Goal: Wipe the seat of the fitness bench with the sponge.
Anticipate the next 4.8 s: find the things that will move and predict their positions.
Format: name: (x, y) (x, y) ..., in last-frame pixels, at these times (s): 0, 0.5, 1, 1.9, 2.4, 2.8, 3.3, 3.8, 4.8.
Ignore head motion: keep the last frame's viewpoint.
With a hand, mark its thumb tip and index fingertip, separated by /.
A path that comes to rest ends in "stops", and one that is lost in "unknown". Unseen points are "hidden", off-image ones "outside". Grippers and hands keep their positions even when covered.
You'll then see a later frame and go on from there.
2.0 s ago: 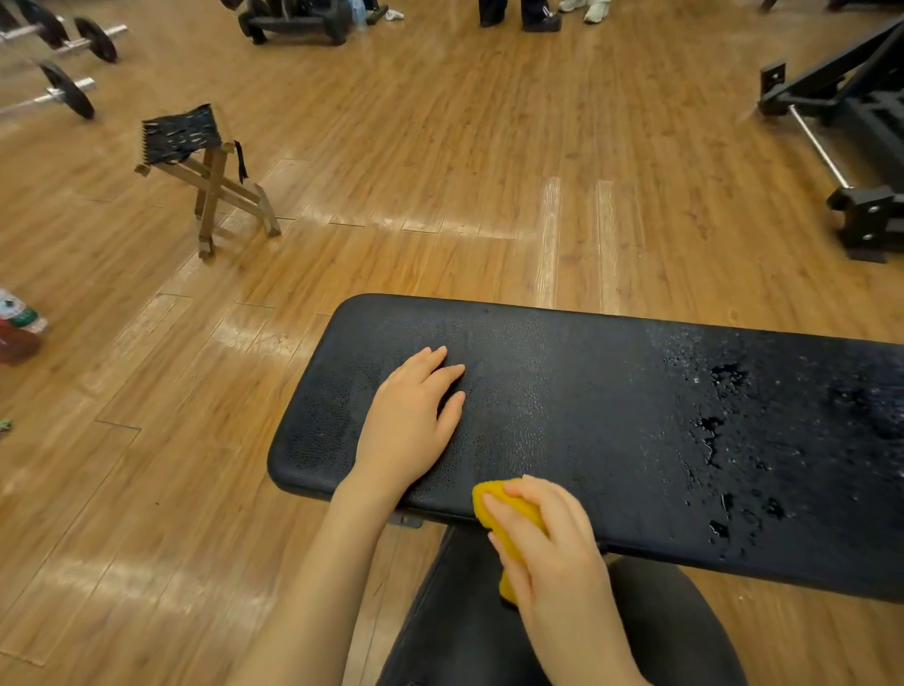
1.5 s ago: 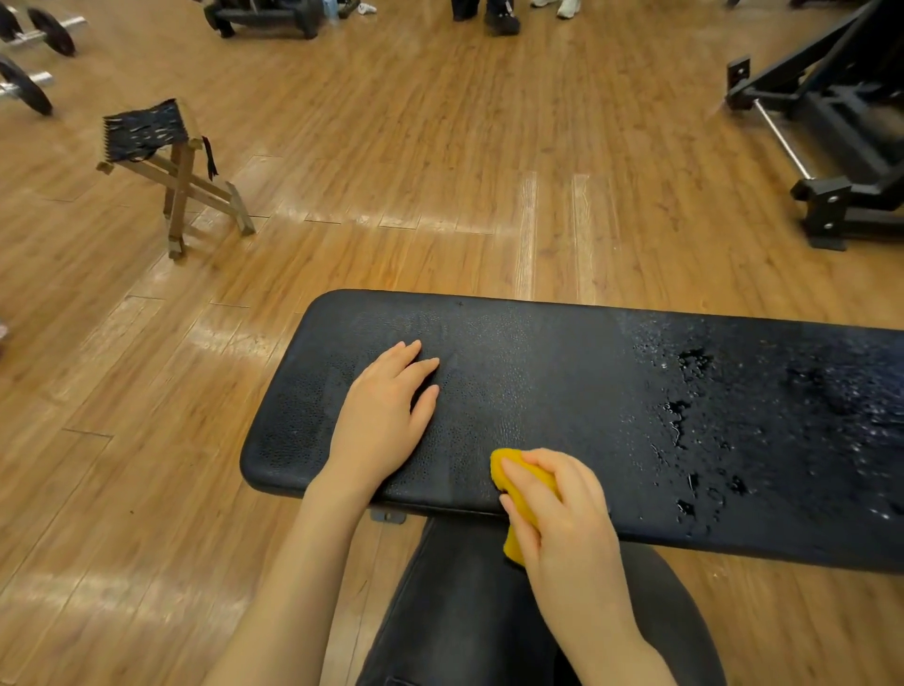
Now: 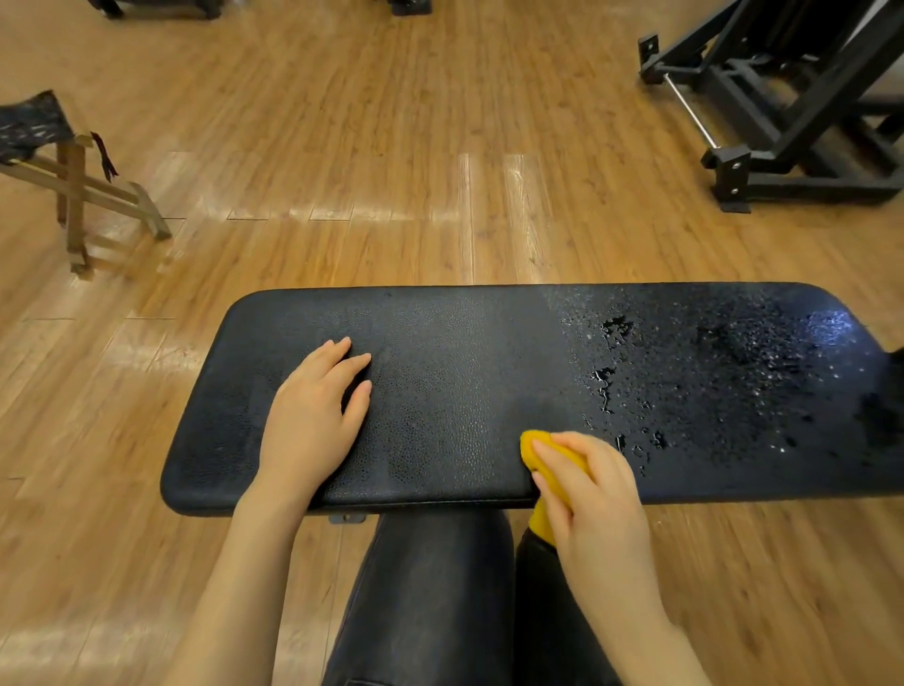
yellow sponge: (549, 475) (571, 448) (584, 418) (630, 453) (651, 465) (658, 436) (678, 429) (680, 379) (640, 383)
left hand: (362, 385)/(361, 358) (361, 388)/(360, 359) (516, 399)/(515, 372) (521, 406)/(516, 381) (521, 403)/(515, 382) (523, 404)/(515, 382) (523, 404)/(515, 382) (522, 402)/(516, 380) (517, 399)/(518, 378)
right hand: (539, 471)/(537, 444) (561, 450)/(560, 422) (577, 414)/(578, 394) (623, 447)/(619, 423) (643, 460)/(639, 434) (650, 438)/(651, 411) (667, 432)/(667, 406) (671, 376)/(672, 356) (638, 385)/(629, 360)

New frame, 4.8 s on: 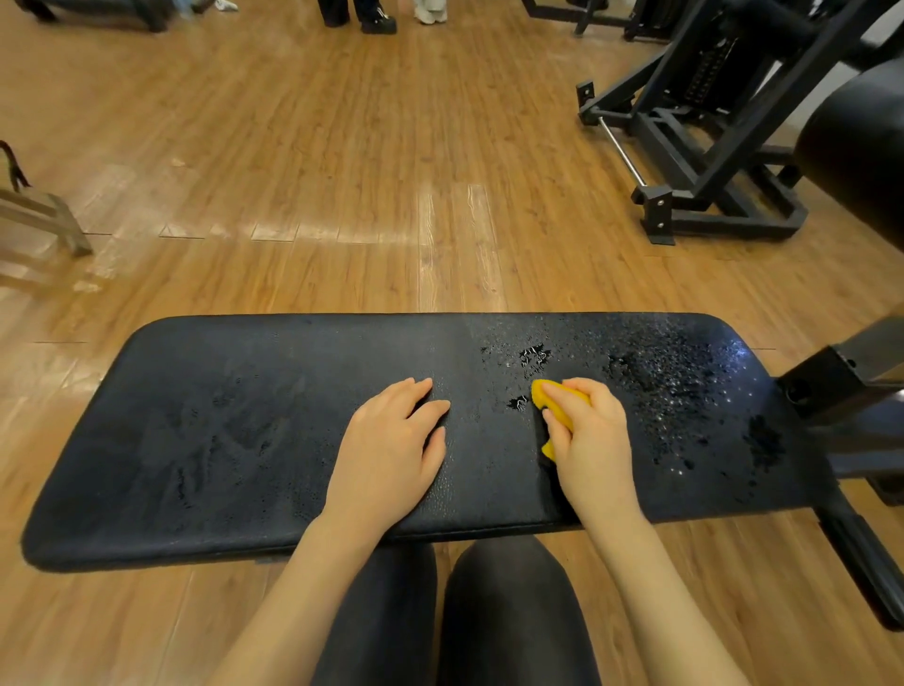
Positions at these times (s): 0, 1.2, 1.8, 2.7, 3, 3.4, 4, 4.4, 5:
yellow sponge: (554, 410) (512, 412) (503, 402) (475, 328) (486, 351) (506, 357) (537, 368) (530, 333) (551, 345)
left hand: (434, 429)/(437, 408) (435, 430)/(441, 406) (435, 421)/(440, 400) (425, 363)/(423, 340) stops
right hand: (552, 413)/(544, 388) (506, 414)/(497, 389) (493, 406)/(488, 381) (472, 323)/(469, 303) (481, 347)/(475, 329) (503, 355)/(500, 331) (531, 371)/(528, 345) (525, 331)/(526, 308) (541, 343)/(543, 323)

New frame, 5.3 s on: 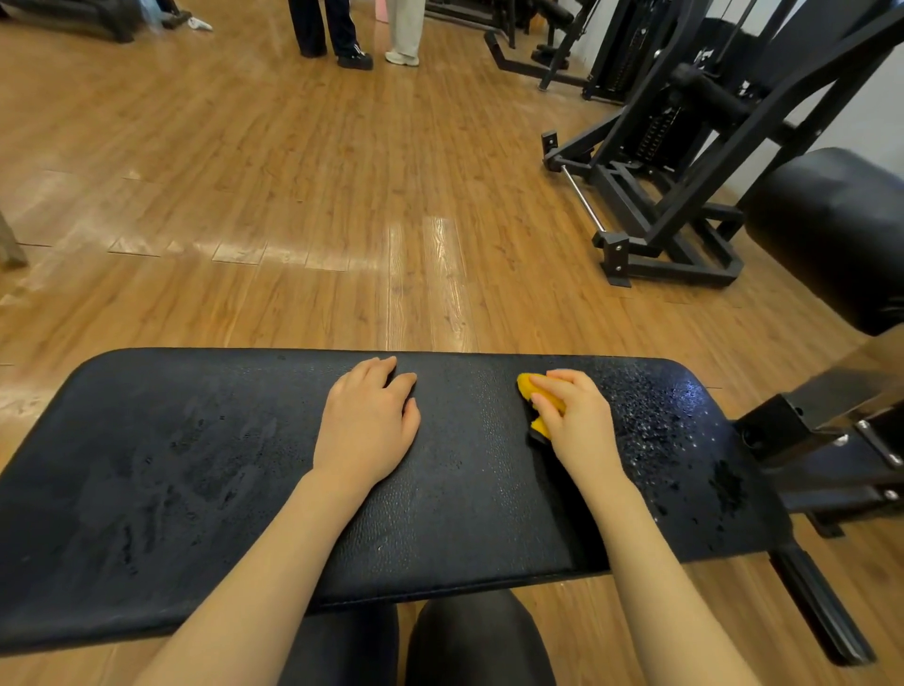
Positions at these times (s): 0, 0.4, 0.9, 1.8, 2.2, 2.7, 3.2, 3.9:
yellow sponge: (541, 402) (553, 407) (555, 385) (578, 421) (580, 374) (587, 375) (604, 409) (614, 388)
left hand: (402, 404)/(402, 382) (402, 404)/(403, 380) (402, 402)/(402, 378) (471, 396)/(457, 386) (543, 396)/(534, 371) (535, 403)/(528, 380) stops
right hand: (537, 397)/(533, 381) (550, 409)/(549, 382) (558, 384)/(559, 362) (575, 409)/(577, 396) (580, 364)/(580, 352) (587, 369)/(585, 349) (604, 399)/(596, 383) (611, 386)/(613, 369)

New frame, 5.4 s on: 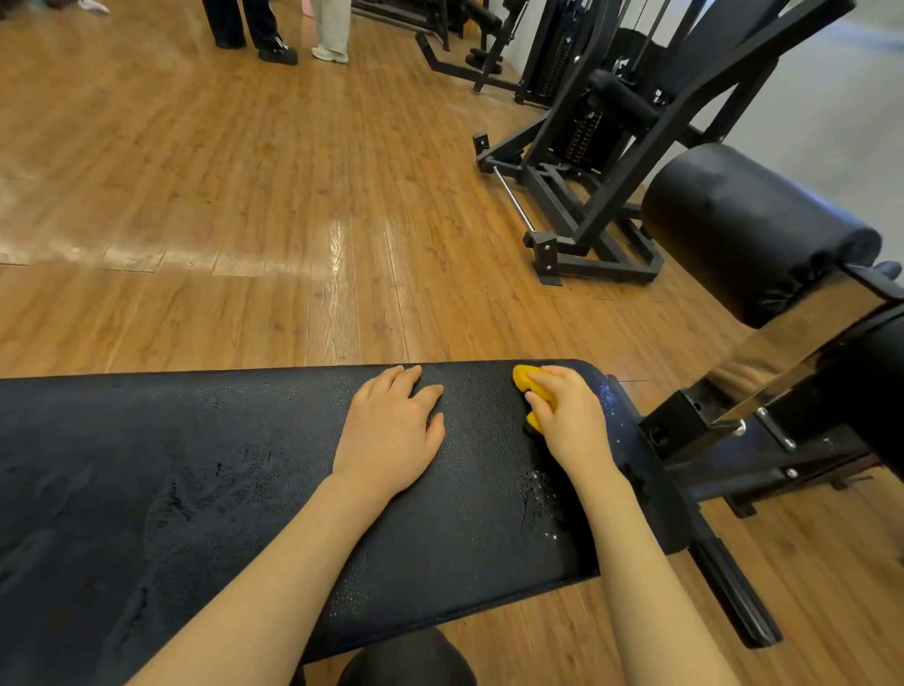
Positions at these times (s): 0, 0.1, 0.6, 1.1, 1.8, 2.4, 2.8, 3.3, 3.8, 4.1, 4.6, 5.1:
yellow sponge: (534, 392) (533, 396) (558, 363) (566, 390) (581, 373) (588, 372) (608, 399) (638, 456) (641, 498) (612, 441) (594, 454) (578, 490)
right hand: (529, 393)/(528, 372) (525, 399)/(523, 377) (553, 365)/(551, 349) (560, 391)/(560, 373) (574, 375)/(576, 358) (583, 373)/(577, 354) (603, 399)/(593, 379) (627, 456)/(614, 434) (632, 498)/(625, 468) (604, 440)/(601, 418) (585, 453)/(581, 431) (568, 490)/(563, 464)

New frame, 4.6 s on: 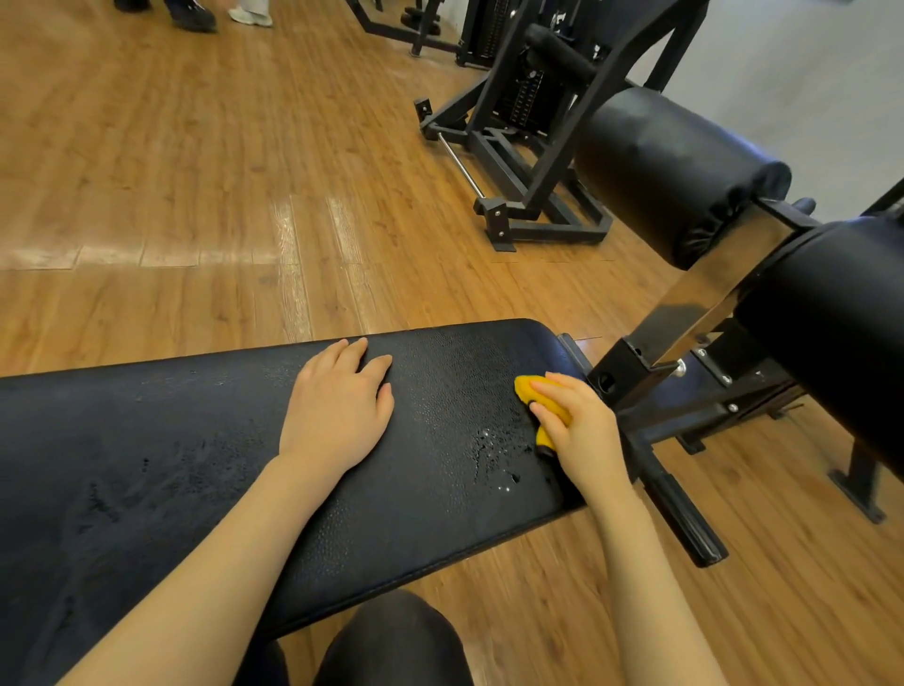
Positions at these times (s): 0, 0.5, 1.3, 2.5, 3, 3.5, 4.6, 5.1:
yellow sponge: (544, 407) (529, 443) (503, 407) (480, 432) (507, 474) (566, 474) (543, 485) (550, 480)
left hand: (381, 386)/(378, 360) (380, 387)/(378, 361) (381, 385)/(380, 358) (380, 387)/(377, 360) (393, 454)/(387, 421) (392, 455)/(388, 419) stops
right hand: (535, 407)/(530, 387) (520, 444)/(514, 420) (496, 406)/(490, 383) (473, 430)/(468, 403) (498, 480)/(496, 449) (559, 480)/(560, 451) (534, 488)/(542, 456) (542, 472)/(555, 449)

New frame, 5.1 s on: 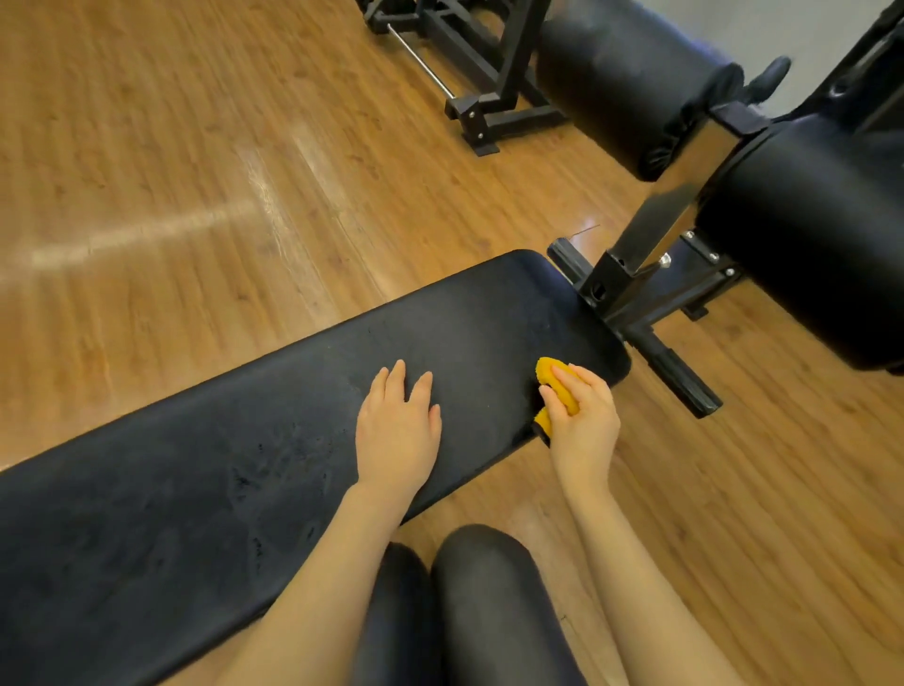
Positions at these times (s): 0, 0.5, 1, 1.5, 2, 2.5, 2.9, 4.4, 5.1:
yellow sponge: (555, 392) (730, 387) outside (840, 421) (659, 413) (632, 408) (610, 392) (593, 408) (606, 398)
left hand: (434, 400)/(422, 367) (531, 268)/(518, 206) outside (601, 191)/(621, 164) (606, 309)/(616, 288) (580, 355)/(585, 334) (574, 359)/(585, 334) stops
right hand: (548, 388)/(556, 367) (705, 361)/(699, 321) outside (846, 379)/(867, 365) (665, 394)/(682, 391) (652, 385)/(655, 392) (628, 389)/(627, 379) (606, 395)/(613, 389) (613, 392)/(617, 385)

